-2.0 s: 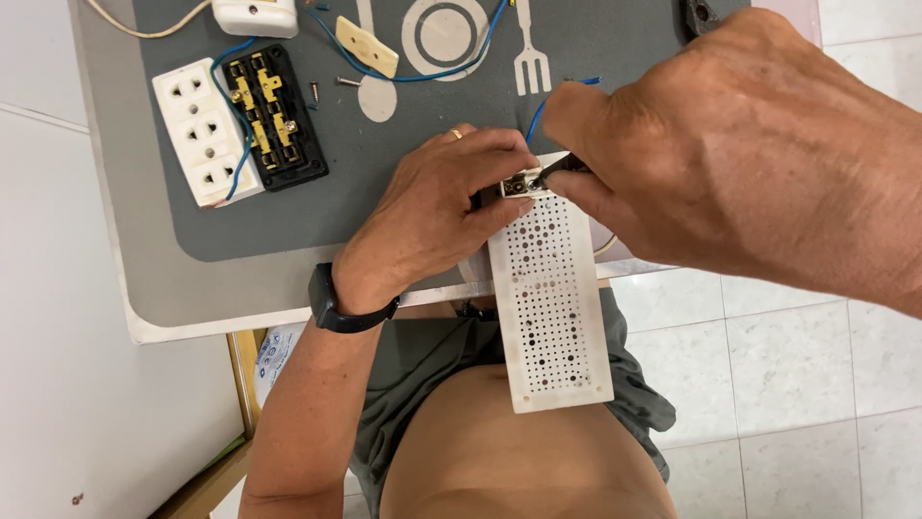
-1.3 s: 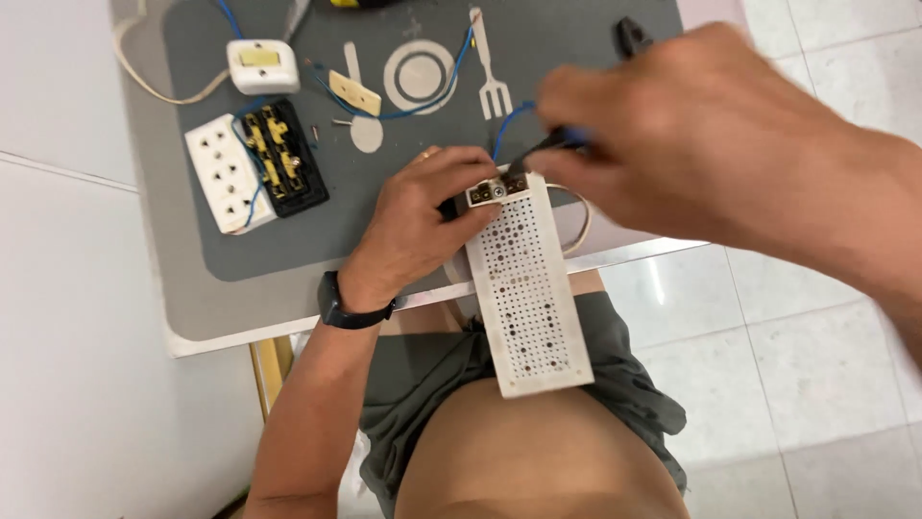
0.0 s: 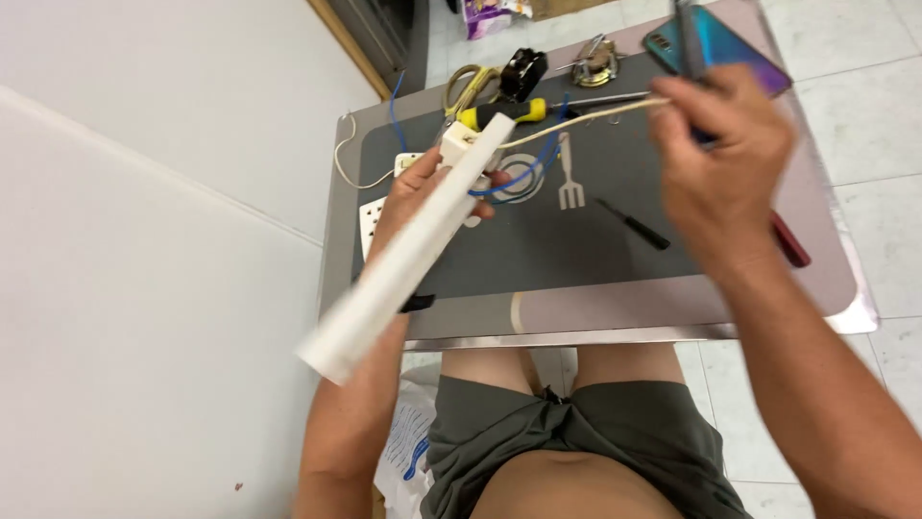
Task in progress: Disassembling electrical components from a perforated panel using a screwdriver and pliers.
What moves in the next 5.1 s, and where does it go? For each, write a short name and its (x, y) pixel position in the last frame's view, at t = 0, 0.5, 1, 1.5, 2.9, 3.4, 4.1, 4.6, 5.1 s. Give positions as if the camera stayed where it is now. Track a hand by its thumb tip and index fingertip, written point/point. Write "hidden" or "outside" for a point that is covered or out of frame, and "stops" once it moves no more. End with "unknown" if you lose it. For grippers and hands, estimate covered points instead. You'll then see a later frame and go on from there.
white perforated panel with fuse holder: (411, 248) (534, 262) (557, 247) stops
black screwdriver with blue cap: (691, 58) (687, 79) (662, 167) (662, 173) (567, 230) stops
white switch with blue and white wires: (409, 163) (409, 163) (409, 163) (409, 163) (326, 136) (314, 135) (354, 143) (395, 141) (401, 140)
left hand: (454, 167)/(478, 140) (512, 199)/(516, 171) (520, 208)/(519, 175) (327, 243)/(329, 233) (339, 191)/(341, 100) (318, 187)/(338, 107) (333, 131)/(366, 124) (385, 121)/(400, 130) (394, 123)/(405, 129)
right hand: (661, 97)/(656, 79) (693, 126)/(678, 115) (663, 207)/(652, 195) (671, 204)/(656, 195) (450, 258)/(468, 186) (499, 243)/(491, 215) (657, 208)/(664, 234) (565, 172)/(553, 187) (559, 173)/(547, 182)

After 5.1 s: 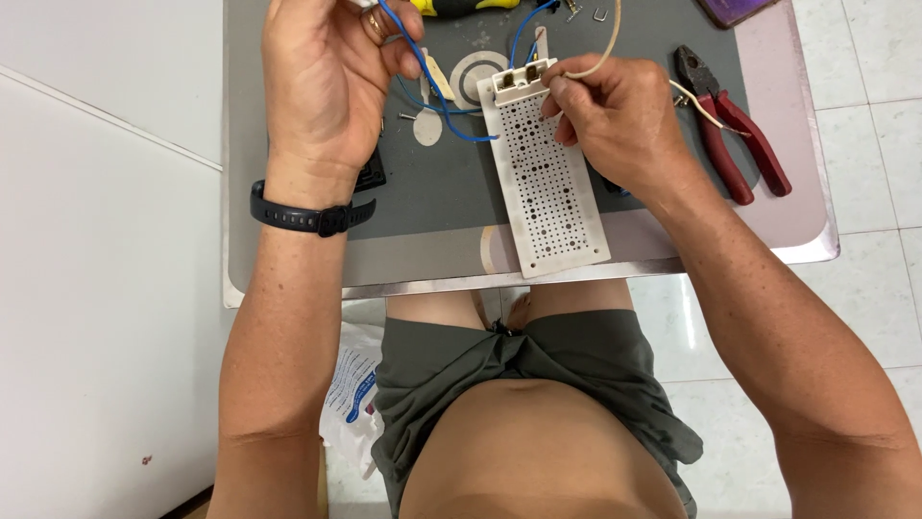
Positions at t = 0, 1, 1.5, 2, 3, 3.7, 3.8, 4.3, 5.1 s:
white perforated panel with fuse holder: (542, 170) (542, 170) (542, 170) (542, 170) (542, 170) (527, 173) (526, 175) (518, 152) (536, 114)
white switch with blue and white wires: (360, 3) hidden hidden hidden (424, 38) (350, 131) (338, 145) (335, 105) (454, 175)
right hand: (559, 80)/(541, 91) (550, 116)/(553, 101) (505, 133)/(502, 125) (538, 95)/(531, 121) (546, 245)/(615, 175) (533, 216)/(602, 141) (540, 212)/(567, 163) (555, 218)/(561, 185) (569, 178)/(591, 123)

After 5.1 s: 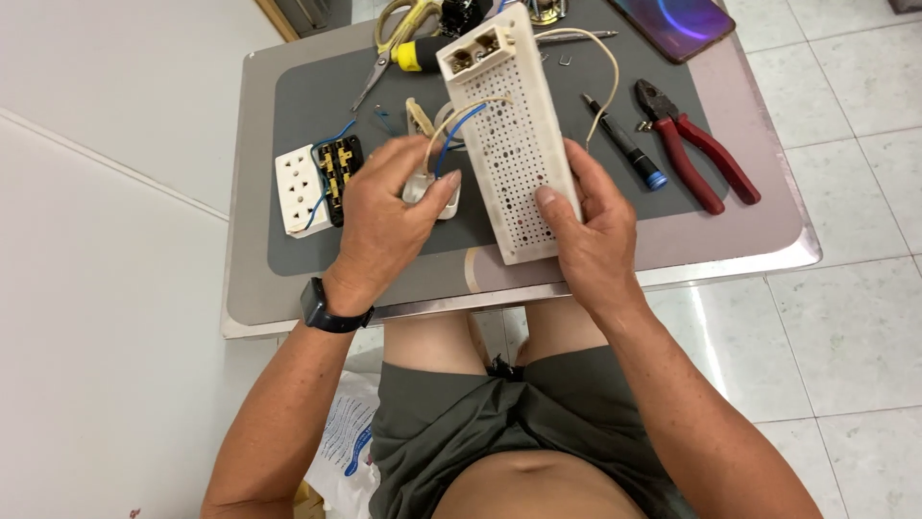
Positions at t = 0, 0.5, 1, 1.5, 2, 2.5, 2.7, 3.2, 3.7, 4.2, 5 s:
white perforated panel with fuse holder: (511, 137) (524, 155) (529, 163) (532, 157) (525, 130) (553, 157) (531, 151) (548, 139) (545, 118) (516, 118) (521, 132)
white switch with blue and white wires: (435, 192) (443, 202) (450, 206) (458, 208) hidden hidden hidden hidden (530, 154) (449, 139) (475, 96)
left hand: (457, 174)/(449, 144) (477, 105)/(443, 142) (514, 96)/(495, 106) (512, 101)/(493, 107) (469, 114)/(456, 129) (454, 118)/(444, 135) (438, 124)/(431, 138) (513, 86)/(536, 87) (559, 167)/(498, 112) (475, 147)/(472, 89) (468, 115)/(477, 53)
right hand: (544, 189)/(562, 140) (546, 197)/(570, 145) (550, 193)/(566, 142) (551, 194)/(574, 145) (558, 193)/(576, 145) (569, 186)/(593, 142) (560, 187)/(578, 143) (569, 173)/(565, 131) (568, 168)/(571, 125) (547, 187)/(562, 140) (545, 208)/(564, 151)

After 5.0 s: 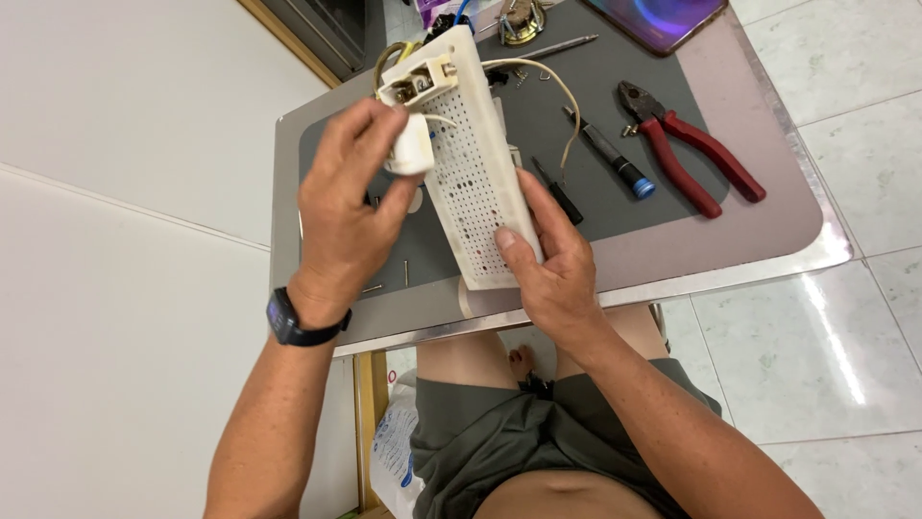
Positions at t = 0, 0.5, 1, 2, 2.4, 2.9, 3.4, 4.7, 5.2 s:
white perforated panel with fuse holder: (468, 166) (454, 170) (446, 173) (439, 181) (438, 183) (446, 211) (458, 222) (484, 240) (490, 251)
white switch with blue and white wires: (411, 144) (393, 150) (392, 149) (404, 168) (395, 188) (426, 228) (466, 235) (479, 220) (488, 220)
left hand: (414, 159)/(398, 109) (414, 183)/(373, 126) (404, 184)/(359, 128) (416, 195)/(379, 153) (404, 210)/(352, 166) (439, 253)/(383, 203) (463, 260)/(408, 215) (443, 252)/(416, 198) (363, 288)/(375, 263)
right hand: (504, 235)/(521, 175) (488, 250)/(505, 182) (491, 250)/(505, 179) (488, 255)/(496, 182) (489, 263)/(498, 187) (499, 237)/(501, 170) (489, 233)/(516, 134) (501, 234)/(513, 187) (483, 238)/(500, 194)

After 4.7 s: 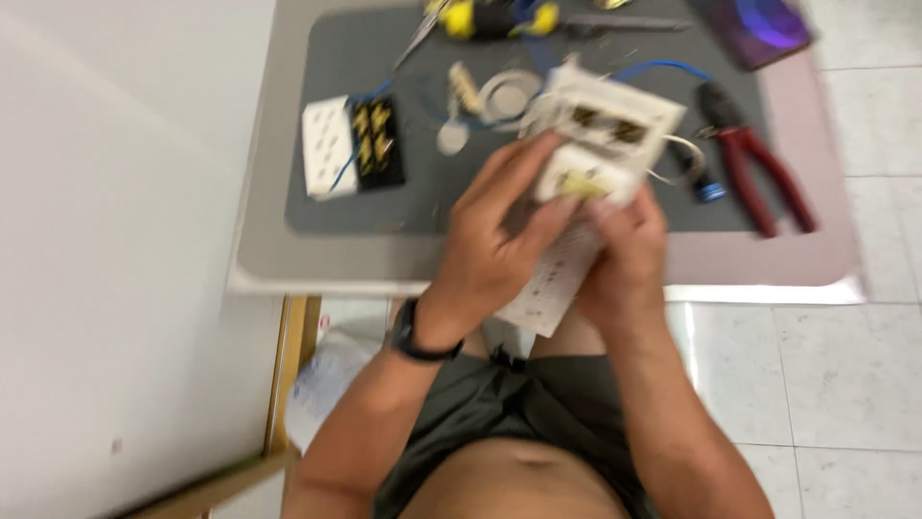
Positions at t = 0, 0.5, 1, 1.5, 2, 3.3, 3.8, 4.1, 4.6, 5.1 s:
white perforated panel with fuse holder: (583, 202) (567, 215) (570, 227) (578, 228) (581, 225) (568, 219) (557, 222) (549, 230) (540, 238) (539, 243)
white switch with blue and white wires: (585, 179) (578, 181) (578, 192) (594, 198) (583, 190) (556, 174) (552, 181) (554, 181) (556, 177) (549, 181)
long brass screw: hidden (397, 222) (526, 180) (596, 177) hidden hidden hidden hidden hidden hidden
left hand: (561, 203)/(546, 132) (390, 222)/(413, 196) (525, 187)/(540, 169) (593, 179)/(601, 174) (594, 243)/(568, 160) (550, 206)/(543, 152) (546, 214)/(546, 155) (553, 205)/(554, 151) (565, 202)/(565, 153) (554, 197)/(556, 156)
right hand: (592, 201)/(604, 154) (577, 199)/(592, 158) (578, 210)/(594, 169) (578, 212)/(597, 170) (605, 207)/(591, 174) (584, 236)/(565, 221) (581, 242)/(564, 224) (582, 239)/(563, 222) (582, 230)/(564, 209) (570, 222)/(551, 219)

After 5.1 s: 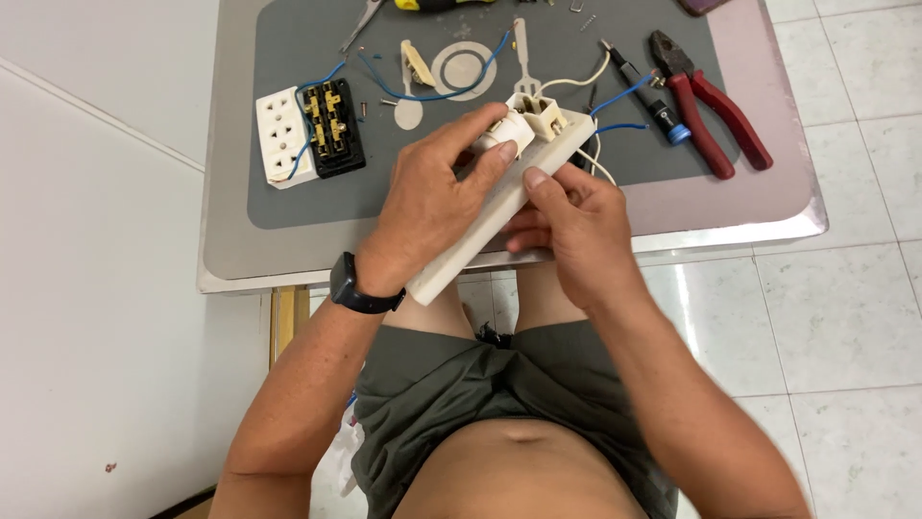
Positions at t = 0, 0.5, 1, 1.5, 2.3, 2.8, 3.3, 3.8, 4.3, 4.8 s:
white perforated panel with fuse holder: (501, 199) (497, 211) (522, 163) (520, 149) (526, 164) (525, 175) (528, 172) (512, 201) (507, 186) (510, 187)
black screwdriver with blue cap: (647, 94) (647, 94) (647, 94) (647, 94) (647, 94) (647, 94) (647, 94) (647, 94) (643, 84) (711, 84)
white switch with blue and white wires: (503, 134) (518, 159) (502, 125) (494, 138) (495, 138) (504, 135) (512, 130) (535, 160) (540, 161) (545, 162)
left hand: (508, 148)/(508, 109) (510, 147)/(515, 126) (509, 167)/(504, 97) (501, 195)/(481, 124) (501, 197)/(474, 114) (507, 176)/(486, 109) (516, 169)/(499, 102) (534, 184)/(534, 139) (549, 186)/(546, 143) (555, 196)/(534, 127)
right hand: (529, 174)/(511, 175) (536, 195)/(526, 227) (532, 191)/(529, 183) (531, 205)/(534, 182) (523, 212)/(525, 181) (528, 206)/(525, 178) (530, 196)/(524, 174) (534, 203)/(533, 238) (660, 127)/(683, 121) (701, 86)/(720, 74)

